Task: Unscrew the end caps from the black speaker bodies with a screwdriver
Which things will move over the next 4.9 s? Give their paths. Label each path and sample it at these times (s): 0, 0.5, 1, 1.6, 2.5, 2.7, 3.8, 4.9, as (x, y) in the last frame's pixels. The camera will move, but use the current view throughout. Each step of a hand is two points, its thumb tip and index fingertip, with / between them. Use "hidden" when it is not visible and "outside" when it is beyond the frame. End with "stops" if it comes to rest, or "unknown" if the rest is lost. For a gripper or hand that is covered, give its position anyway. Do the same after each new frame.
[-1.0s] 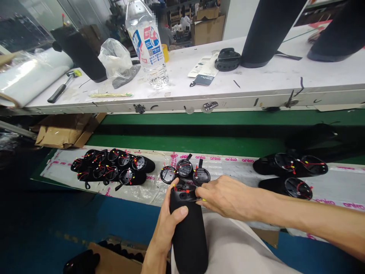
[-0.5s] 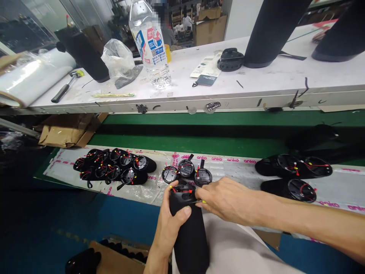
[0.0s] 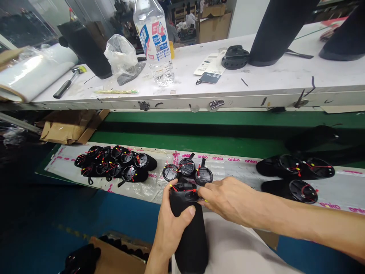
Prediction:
left hand: (192, 205)/(177, 181) (191, 206)/(175, 184) (193, 205)/(175, 184) (183, 203)/(172, 184) (189, 203)/(174, 184) (188, 204)/(174, 184) (181, 202)/(173, 179) (183, 205)/(170, 186)

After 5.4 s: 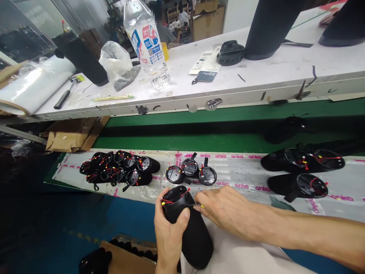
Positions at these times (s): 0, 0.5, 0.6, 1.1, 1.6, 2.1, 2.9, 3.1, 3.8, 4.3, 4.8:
black speaker body with red wires: (188, 226) (188, 225) (187, 224) (185, 222) (184, 222) (188, 228) (239, 190) (238, 177) (224, 172) stops
yellow and black utility knife: (200, 205) (200, 206) (199, 206) (203, 206) (206, 205) (210, 205) (292, 148) (280, 126) (296, 128) (289, 162) (249, 169)
black speaker body with red wires: (285, 129) (285, 129) (285, 129) (285, 129) (285, 129) (285, 129) (285, 129) (280, 129) (266, 130) (244, 186) (219, 197)
left hand: (185, 205)/(168, 189) (184, 203)/(167, 190) (184, 202)/(166, 190) (182, 204)/(163, 194) (182, 205)/(162, 196) (167, 202)/(165, 193) (249, 197)/(239, 166) (242, 182)/(241, 160) (241, 178)/(226, 149) (251, 170)/(255, 158) (232, 189)/(205, 166)
right hand: (199, 207)/(205, 209) (197, 208)/(204, 210) (198, 208)/(204, 209) (214, 211)/(201, 213) (208, 213)/(198, 213) (204, 206)/(203, 206) (276, 144)/(272, 150) (271, 128)/(274, 125) (288, 130)/(286, 130) (270, 174)/(263, 168) (237, 175)/(225, 167)

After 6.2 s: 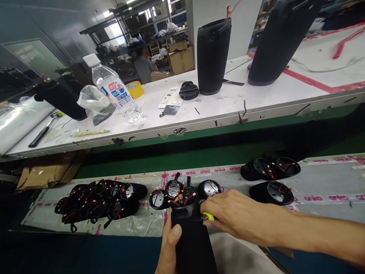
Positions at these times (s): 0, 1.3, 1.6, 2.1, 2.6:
yellow and black utility knife: (209, 217) (224, 195) (233, 190) (229, 188) hidden
black speaker body with red wires: hidden (182, 241) (176, 240) (188, 226) (195, 224)
right hand: (206, 223)/(209, 221) (213, 197)/(210, 197) (230, 191)/(227, 184) (231, 188)/(229, 185) (212, 200)/(197, 185)

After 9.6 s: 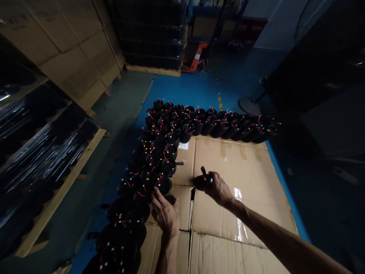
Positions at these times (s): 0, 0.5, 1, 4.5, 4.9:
black speaker body with red wires: (204, 182) (185, 143) (185, 142) hidden hidden
black speaker body with red wires: (168, 204) (169, 210) (170, 211) hidden hidden
left hand: (172, 197)/(156, 188) (174, 215)/(165, 200) (174, 219)/(169, 201) unknown
right hand: (206, 185)/(205, 172) (184, 141)/(188, 137) (185, 152)/(188, 145) unknown

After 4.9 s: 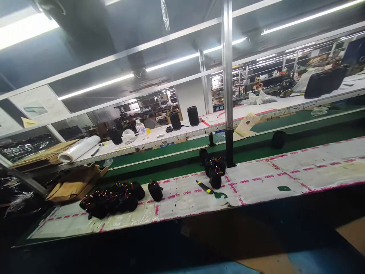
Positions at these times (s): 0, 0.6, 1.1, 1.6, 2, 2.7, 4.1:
yellow and black utility knife: (205, 187) (205, 187) (200, 184) (187, 179) (173, 175) (173, 175) (172, 180)
black speaker body with strap: (155, 191) (155, 191) (156, 187) (158, 183) (160, 181) (165, 185) (165, 187)

